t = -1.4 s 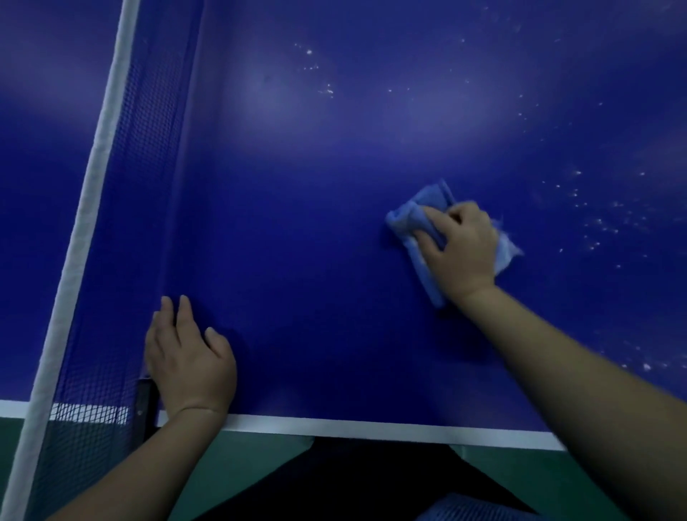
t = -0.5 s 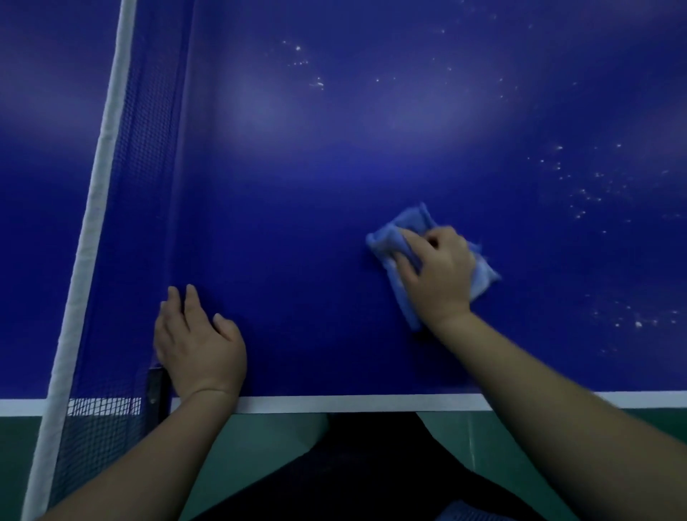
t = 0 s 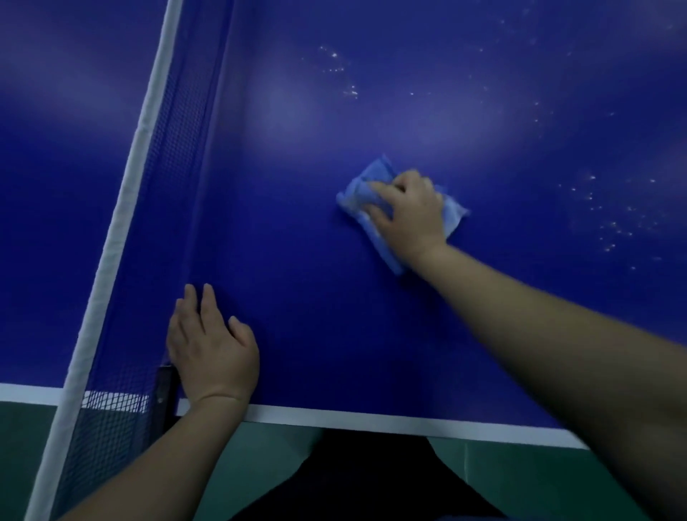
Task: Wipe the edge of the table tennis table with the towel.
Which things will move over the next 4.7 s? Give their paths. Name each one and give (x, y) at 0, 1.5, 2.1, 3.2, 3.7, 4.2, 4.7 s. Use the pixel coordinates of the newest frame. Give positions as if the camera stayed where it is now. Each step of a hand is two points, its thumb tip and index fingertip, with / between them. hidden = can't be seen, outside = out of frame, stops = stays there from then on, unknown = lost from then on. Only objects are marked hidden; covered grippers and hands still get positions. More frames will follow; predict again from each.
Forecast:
blue towel: (397, 212) (344, 66) (378, 63) (303, 1) (287, 39) (380, 93) (414, 131)
left hand: (228, 321)/(201, 291) (273, 169)/(254, 143) (272, 166)/(254, 145) (272, 169)/(255, 149) (273, 169)/(256, 148) (273, 168)/(256, 144) (271, 174)/(254, 144)
right hand: (368, 207)/(373, 188) (316, 58)/(320, 50) (357, 43)/(369, 37) outside (258, 35)/(260, 27) (357, 86)/(361, 73) (391, 124)/(393, 110)

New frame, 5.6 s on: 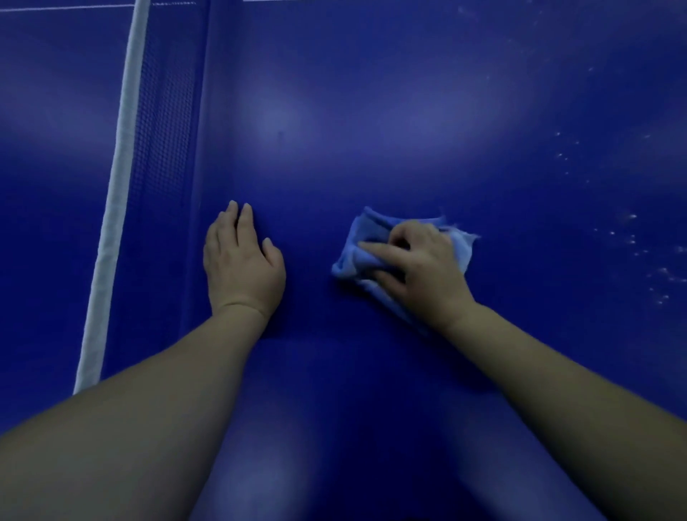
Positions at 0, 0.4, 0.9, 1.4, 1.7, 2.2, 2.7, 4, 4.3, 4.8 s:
blue towel: (401, 258) (516, 273) (562, 209) (551, 115) (495, 107) (490, 51) (515, 27) (611, 77) (573, 96) (627, 133)
left hand: (263, 241)/(239, 209) (266, 238)/(242, 209) (403, 224)/(380, 192) (401, 229)/(381, 198) (407, 229)/(380, 200) (408, 229)/(379, 202) (405, 231)/(377, 206) (407, 229)/(377, 203) (409, 229)/(378, 202) (396, 231)/(377, 201)
right hand: (370, 267)/(368, 247) (489, 263)/(493, 244) (533, 202)/(535, 185) (527, 102)/(528, 92) (469, 105)/(466, 91) (466, 44)/(466, 37) (496, 8)/(503, 9) (595, 55)/(599, 59) (549, 86)/(548, 71) (605, 118)/(610, 106)

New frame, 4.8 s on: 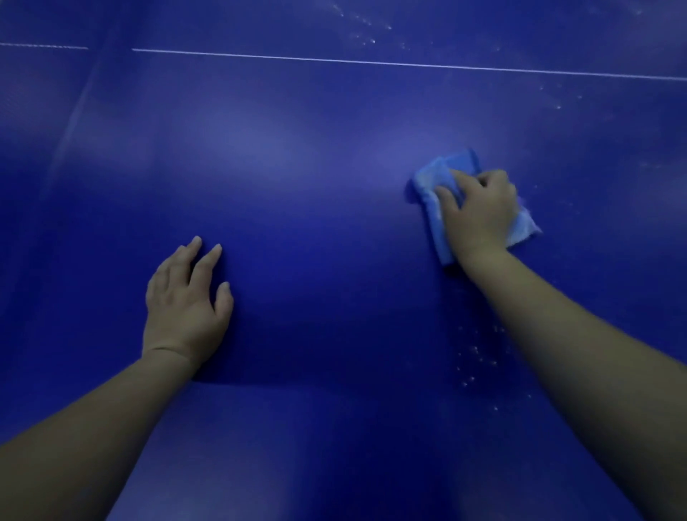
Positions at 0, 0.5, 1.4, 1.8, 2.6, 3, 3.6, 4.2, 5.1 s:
blue towel: (467, 205) (476, 275) (451, 357) (465, 382) (451, 426) (459, 474) (503, 466) outside outside
left hand: (222, 283)/(211, 250) (222, 282)/(212, 249) (223, 280)/(212, 247) (251, 350)/(236, 312) (292, 428)/(283, 378) (289, 421)/(283, 376) (309, 484)/(301, 425) (307, 479)/(304, 425) (312, 480)/(309, 426)
right hand: (443, 189)/(454, 177) (448, 252)/(458, 236) (419, 344)/(424, 320) (433, 368)/(437, 344) (417, 415)/(419, 387) (424, 460)/(428, 428) (470, 451)/(476, 424) outside/(548, 508) (512, 500)/(530, 488)

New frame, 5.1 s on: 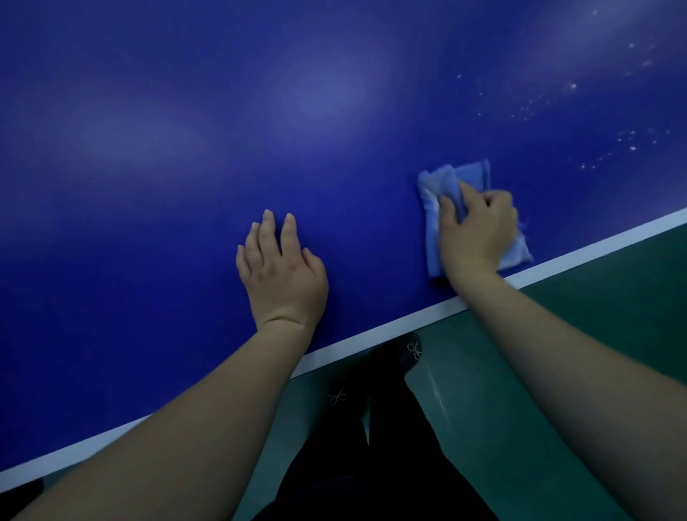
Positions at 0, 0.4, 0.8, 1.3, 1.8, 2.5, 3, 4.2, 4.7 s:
blue towel: (468, 218) (478, 186) (469, 114) (468, 59) (442, 68) (449, 22) outside outside outside
left hand: (302, 251)/(284, 220) (303, 252)/(285, 218) (330, 203)/(312, 173) (355, 143)/(325, 126) (352, 145)/(323, 129) (353, 142)/(322, 128) (351, 145)/(321, 135) stops
right hand: (445, 198)/(456, 191) (456, 169)/(467, 160) (445, 105)/(449, 96) (446, 48)/(445, 39) (420, 69)/(414, 58) (427, 7)/(428, 3) outside outside outside

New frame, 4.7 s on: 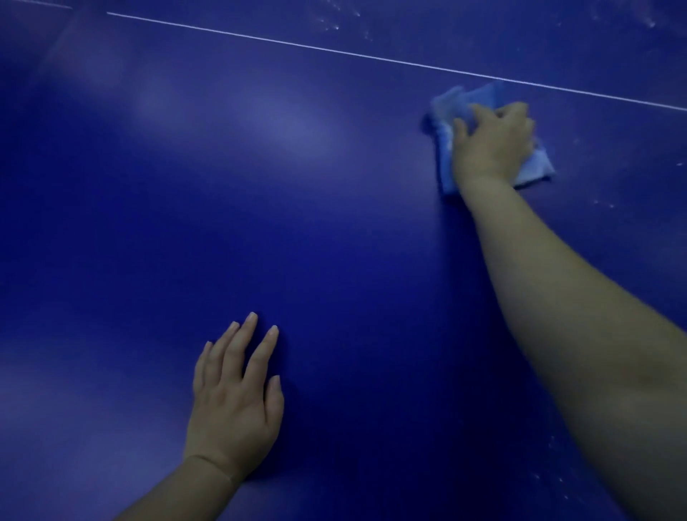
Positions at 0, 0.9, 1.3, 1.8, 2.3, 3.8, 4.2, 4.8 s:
blue towel: (484, 140) (469, 249) (466, 328) (470, 359) (610, 434) outside outside outside
left hand: (273, 376)/(271, 331) (273, 377)/(268, 332) (272, 376)/(267, 328) (272, 370)/(267, 327) (276, 407)/(275, 358) (273, 506)/(272, 439) (272, 507)/(270, 441) (271, 495)/(272, 440)
right hand: (463, 122)/(474, 120) (440, 239)/(449, 221) (436, 317)/(445, 294) (437, 348)/(444, 321) (580, 399)/(600, 383) outside/(499, 506) outside outside

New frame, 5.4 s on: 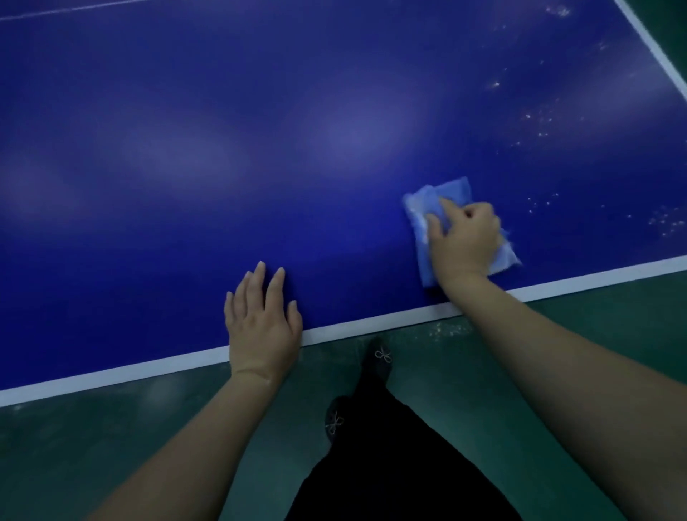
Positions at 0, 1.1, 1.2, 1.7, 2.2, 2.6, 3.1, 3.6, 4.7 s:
blue towel: (454, 232) (542, 223) (522, 193) (537, 130) (535, 103) (527, 92) (572, 117) (590, 155) (553, 227)
left hand: (288, 303)/(274, 275) (419, 250)/(399, 225) (417, 250)/(397, 225) (417, 249)/(393, 228) (420, 247)/(393, 228) (419, 248)/(393, 229) stops
right hand: (431, 218)/(443, 204) (517, 215)/(515, 201) (501, 190)/(496, 174) (518, 121)/(516, 109) (518, 87)/(523, 78) (509, 81)/(512, 73) (554, 101)/(558, 98) (570, 138)/(575, 132) (533, 234)/(518, 222)

